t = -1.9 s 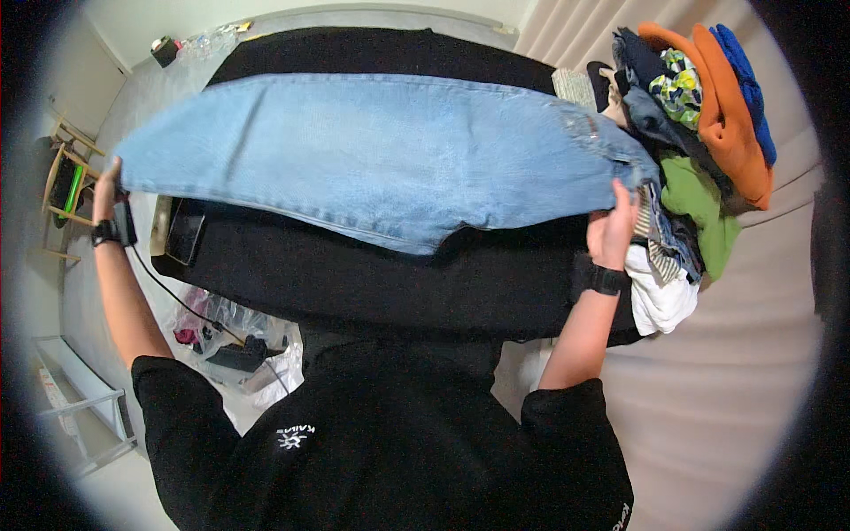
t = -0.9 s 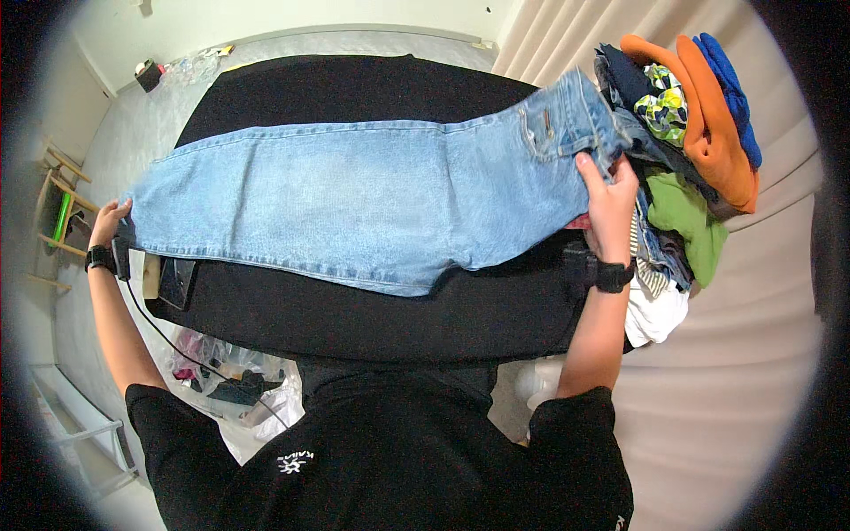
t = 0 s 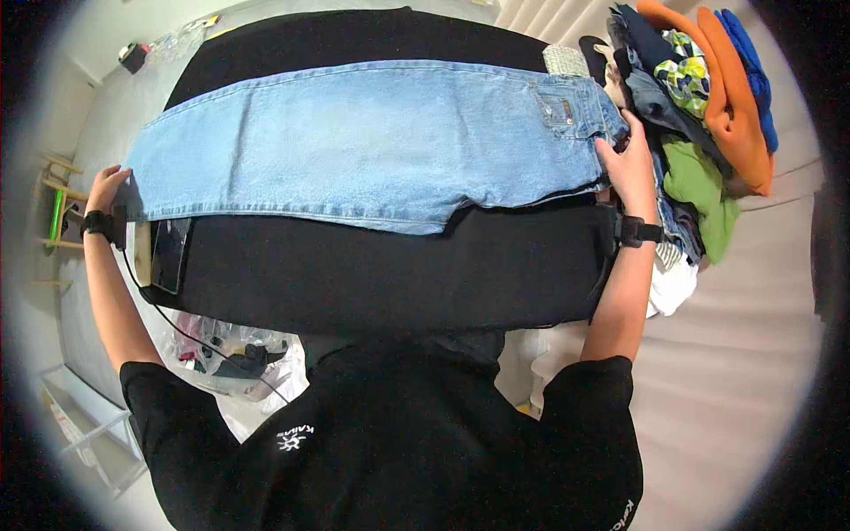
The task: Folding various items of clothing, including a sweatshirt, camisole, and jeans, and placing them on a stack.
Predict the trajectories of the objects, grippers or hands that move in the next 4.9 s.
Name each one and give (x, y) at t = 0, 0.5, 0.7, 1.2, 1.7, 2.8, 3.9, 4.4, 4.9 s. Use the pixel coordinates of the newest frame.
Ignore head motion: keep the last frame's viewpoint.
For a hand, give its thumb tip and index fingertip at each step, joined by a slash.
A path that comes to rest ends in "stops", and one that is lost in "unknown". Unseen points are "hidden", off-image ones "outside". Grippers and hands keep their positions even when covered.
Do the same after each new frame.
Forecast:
light blue jeans: (388, 143) (380, 148) (382, 149) (381, 145) (378, 118) (395, 119) (389, 116) (371, 116) (371, 113)
left hand: (127, 169)/(123, 168) (136, 150)/(131, 162) (135, 148)/(130, 163) (118, 130)/(121, 124) (123, 103)/(122, 98) (152, 130)/(144, 112) (94, 137)/(100, 122) (103, 227)/(109, 230) (95, 240)/(99, 237)
right hand: (602, 141)/(628, 112) (570, 110)/(589, 84) (579, 129)/(613, 115) (586, 120)/(602, 103) (625, 51)/(639, 29) (580, 77)/(589, 47) (580, 63)/(587, 48) (556, 76)/(550, 56) (585, 56)/(588, 54)

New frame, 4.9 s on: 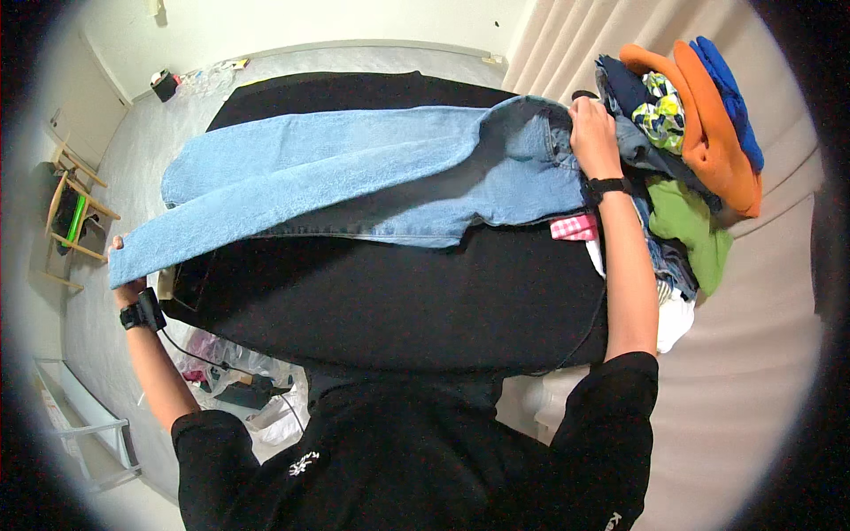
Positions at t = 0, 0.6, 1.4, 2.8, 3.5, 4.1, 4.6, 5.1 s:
light blue jeans: (385, 170) (408, 211) (387, 230) (402, 230) (404, 244) (393, 220) (389, 222) (403, 223)
left hand: (120, 248)/(125, 246) (104, 265)/(104, 246) (125, 227)/(130, 226) (227, 202)/(226, 194) (293, 273)/(283, 259) (272, 235)/(261, 231) (179, 257)/(166, 255) (208, 211)/(202, 202)
right hand: (573, 111)/(577, 110) (651, 274)/(652, 271) (631, 227)/(627, 217) (507, 183)/(503, 160) (441, 234)/(446, 223) (437, 205)/(440, 190) (457, 221)/(462, 211) (473, 243)/(473, 232)

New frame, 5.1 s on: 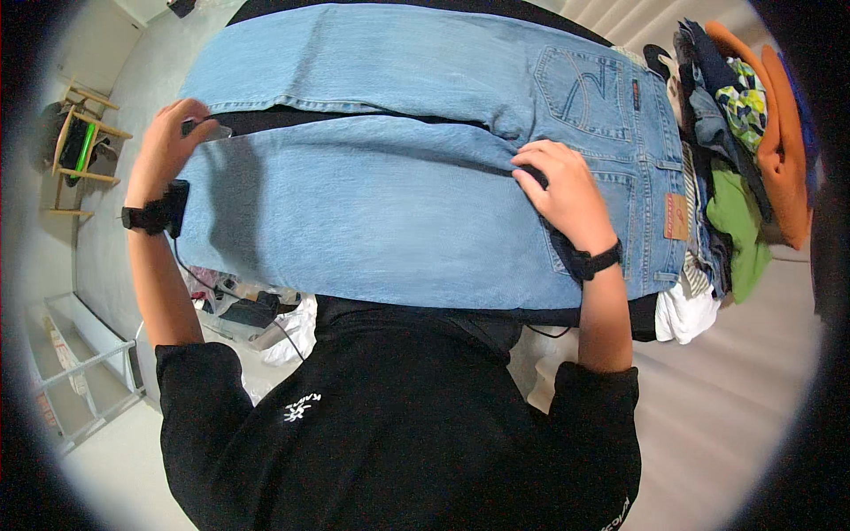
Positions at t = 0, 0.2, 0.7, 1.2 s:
light blue jeans: (445, 139) (447, 137) (465, 145) (465, 145)
left hand: (212, 118)/(205, 109) (349, 129)/(343, 136) (454, 73)/(452, 100) (436, 61)/(444, 90)
right hand: (521, 176)/(523, 163) (517, 185)/(518, 162) (360, 245)/(375, 253) (367, 239)/(377, 242)

